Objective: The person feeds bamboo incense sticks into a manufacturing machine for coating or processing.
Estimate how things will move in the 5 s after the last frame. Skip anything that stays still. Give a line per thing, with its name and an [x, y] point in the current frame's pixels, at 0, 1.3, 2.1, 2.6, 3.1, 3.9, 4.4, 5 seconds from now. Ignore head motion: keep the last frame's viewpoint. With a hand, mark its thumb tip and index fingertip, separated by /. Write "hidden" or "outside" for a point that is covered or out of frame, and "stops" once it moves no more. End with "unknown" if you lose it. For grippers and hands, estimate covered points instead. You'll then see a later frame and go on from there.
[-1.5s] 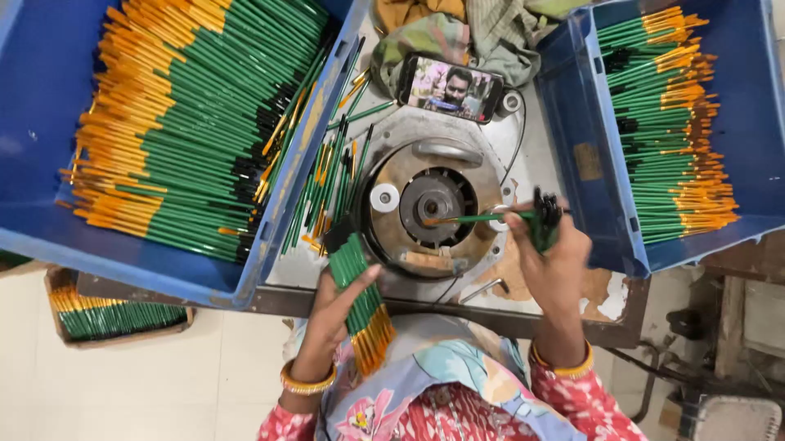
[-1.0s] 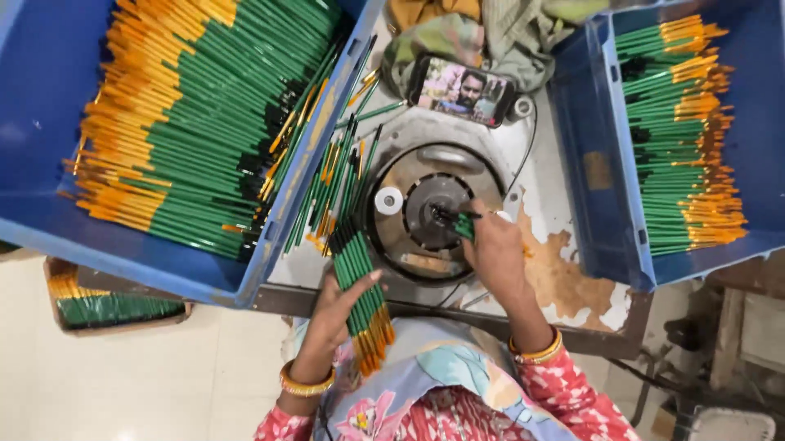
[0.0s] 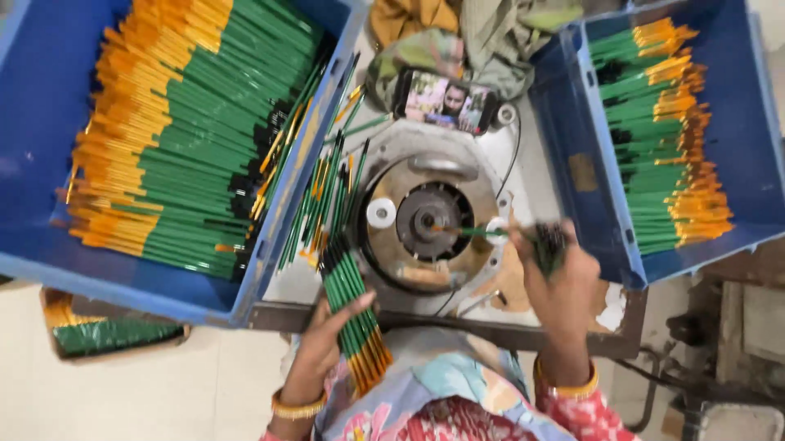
large bundle of green and orange brush sticks: [353, 318] [361, 319] [354, 318] [368, 312] [353, 302] [363, 319] [361, 308] [355, 313]
small bunch of green and orange brush sticks: [548, 249] [516, 259] [458, 240] [438, 293] [461, 237] [453, 280] [495, 236] [460, 239]
left hand: [366, 300]/[358, 280] [383, 299]/[378, 286] [366, 296]/[361, 279] [398, 320]/[394, 283] [370, 284]/[365, 265] [390, 317]/[385, 308] [378, 295]/[369, 289] [371, 293]/[369, 285]
right hand: [515, 238]/[533, 235] [485, 266]/[488, 251] [449, 246]/[456, 222] [421, 310]/[425, 288] [457, 245]/[457, 217] [435, 289]/[437, 259] [480, 241]/[488, 223] [449, 243]/[459, 216]

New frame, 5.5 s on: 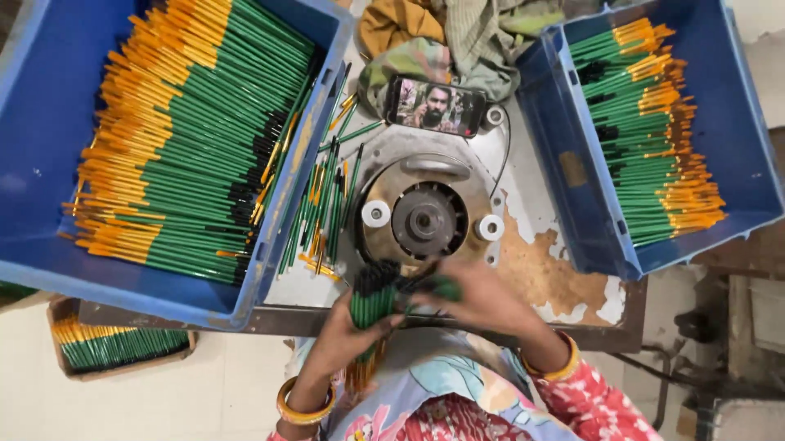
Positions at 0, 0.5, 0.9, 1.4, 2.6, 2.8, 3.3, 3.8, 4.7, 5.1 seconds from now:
large bundle of green and orange brush sticks: [370, 314] [355, 312] [348, 317] [371, 310] [350, 323] [365, 314] [356, 317] [351, 311] [340, 307] [346, 307]
small bunch of green and orange brush sticks: [442, 288] [456, 236] [445, 237] [425, 294] [454, 236] [418, 301] [449, 239] [445, 238] [646, 195] hidden
left hand: [397, 319]/[392, 286] [371, 292]/[361, 274] [359, 292]/[356, 284] [389, 326]/[390, 298] [371, 311]/[365, 299] [391, 319]/[385, 287] [368, 300]/[360, 279] [364, 294]/[355, 282] [353, 291]/[346, 282] [361, 291]/[352, 277]
right hand: [431, 293]/[431, 275] [449, 244]/[450, 217] [436, 244]/[443, 220] [423, 307]/[419, 283] [436, 249]/[440, 227] [420, 307]/[413, 278] [444, 249]/[451, 216] [434, 246]/[441, 220] [615, 203]/[626, 174] [475, 291]/[480, 276]

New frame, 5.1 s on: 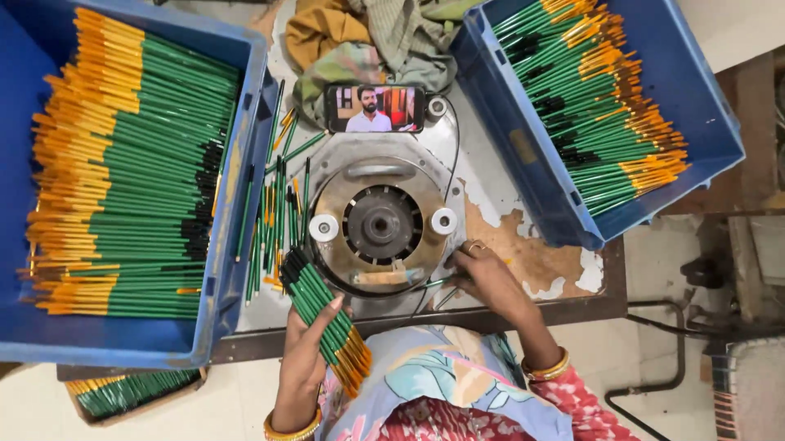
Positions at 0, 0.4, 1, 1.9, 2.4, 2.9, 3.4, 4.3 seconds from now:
large bundle of green and orange brush sticks: [324, 321] [319, 319] [340, 335] [327, 324] [327, 340] [330, 323] [332, 317] [329, 329]
single green brush stick with orange tip: [451, 277] [503, 276] hidden hidden hidden hidden hidden hidden
small bunch of green and orange brush sticks: hidden hidden hidden [405, 231] [406, 227] [500, 214] [416, 230] [489, 212]
left hand: [336, 303]/[327, 290] [330, 302]/[323, 292] [365, 325]/[359, 310] [341, 310]/[331, 296] [342, 325]/[341, 311] [344, 314]/[332, 298] stops
right hand: [454, 284]/[456, 267] [510, 288]/[495, 269] [495, 222]/[477, 205] [407, 236]/[409, 228] [393, 236]/[392, 232] [480, 216]/[478, 213] [411, 236]/[413, 224] [464, 223]/[464, 220]

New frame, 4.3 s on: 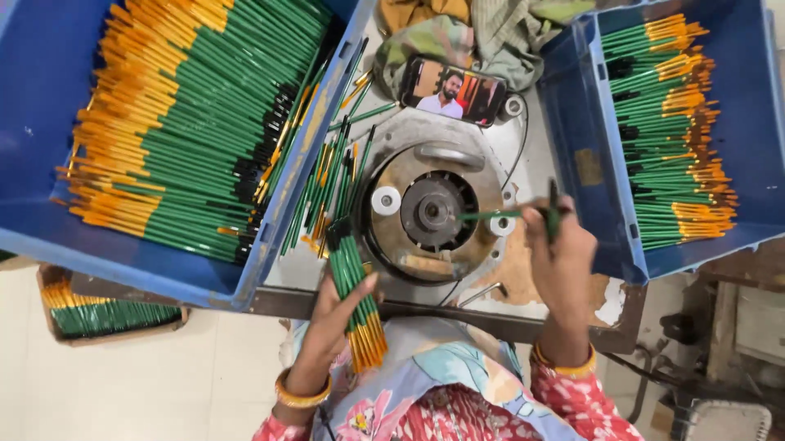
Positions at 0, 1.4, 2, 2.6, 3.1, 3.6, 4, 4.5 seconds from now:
large bundle of green and orange brush sticks: [355, 295] [348, 283] [361, 287] [380, 304] [364, 286] [354, 288] [386, 304] [366, 294]
small bunch of green and orange brush sticks: [553, 220] [577, 223] [467, 221] [432, 291] [467, 223] [458, 222] [438, 289] [466, 225]
left hand: [370, 281]/[361, 267] [369, 277]/[356, 252] [377, 282]/[370, 268] [401, 319]/[393, 303] [383, 287]/[375, 272] [371, 280]/[372, 276] [405, 316]/[393, 297] [380, 285]/[375, 271]
right hand: [524, 224]/[524, 222] [555, 217]/[547, 214] [463, 225]/[467, 207] [420, 301]/[423, 279] [469, 230]/[473, 206] [457, 227]/[462, 208] [425, 299]/[429, 282] [473, 232]/[467, 211]

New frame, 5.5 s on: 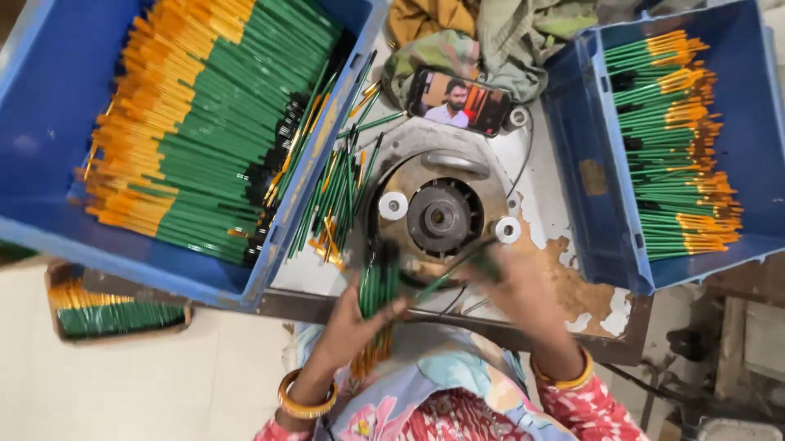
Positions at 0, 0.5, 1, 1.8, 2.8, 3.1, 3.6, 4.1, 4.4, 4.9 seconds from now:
large bundle of green and orange brush sticks: [377, 303] [366, 301] [359, 308] [367, 306] [378, 302] [367, 307] [362, 305] [383, 313] [366, 304] [363, 302]
small bunch of green and orange brush sticks: [487, 265] [467, 233] [461, 230] [471, 236] [448, 279] [514, 248] [463, 238] [440, 297] [564, 243] [464, 235]
left hand: [400, 305]/[391, 287] [385, 293]/[380, 278] [375, 294]/[378, 287] [384, 293]/[380, 280] [397, 310]/[391, 289] [382, 299]/[383, 279] [371, 285]/[367, 273] [404, 319]/[399, 292] [382, 293]/[380, 270] [381, 287]/[376, 274]
right hand: [468, 273]/[475, 266] [459, 242]/[460, 221] [459, 241]/[455, 217] [473, 247]/[473, 226] [456, 285]/[459, 271] [500, 251]/[498, 239] [457, 246]/[461, 225] [432, 306]/[436, 295] [530, 227]/[546, 225] [460, 243]/[465, 221]

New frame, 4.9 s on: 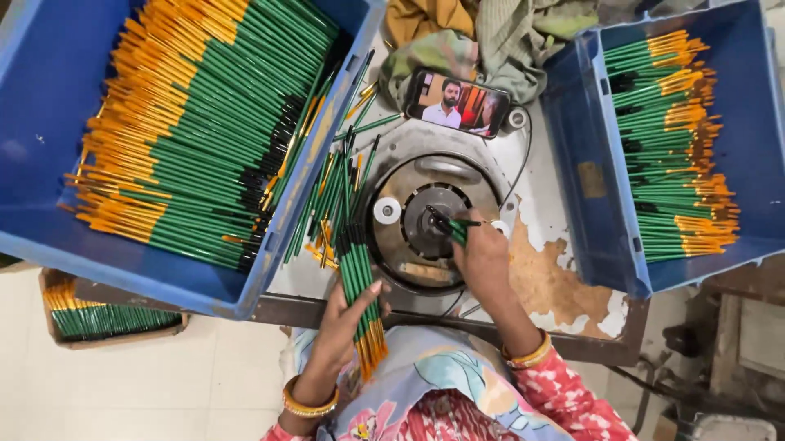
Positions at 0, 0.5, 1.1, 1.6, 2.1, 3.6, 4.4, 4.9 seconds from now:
large bundle of green and orange brush sticks: [359, 301] [368, 310] [365, 305] [356, 299] [385, 298] [369, 307] [359, 302] [388, 302]
small bunch of green and orange brush sticks: [459, 232] [470, 271] [464, 236] [458, 233] [452, 277] [498, 270] [457, 234] [442, 288]
left hand: [377, 286]/[373, 272] [388, 305]/[385, 292] [378, 292]/[378, 277] [371, 286]/[370, 277] [403, 307]/[393, 273] [389, 299]/[390, 296] [369, 282]/[368, 274] [405, 307]/[400, 285]
right hand: [455, 240]/[459, 218] [456, 267]/[458, 248] [464, 244]/[462, 222] [453, 239]/[459, 218] [446, 297]/[442, 277] [472, 272]/[475, 259] [450, 237]/[458, 217] [431, 298]/[437, 271]

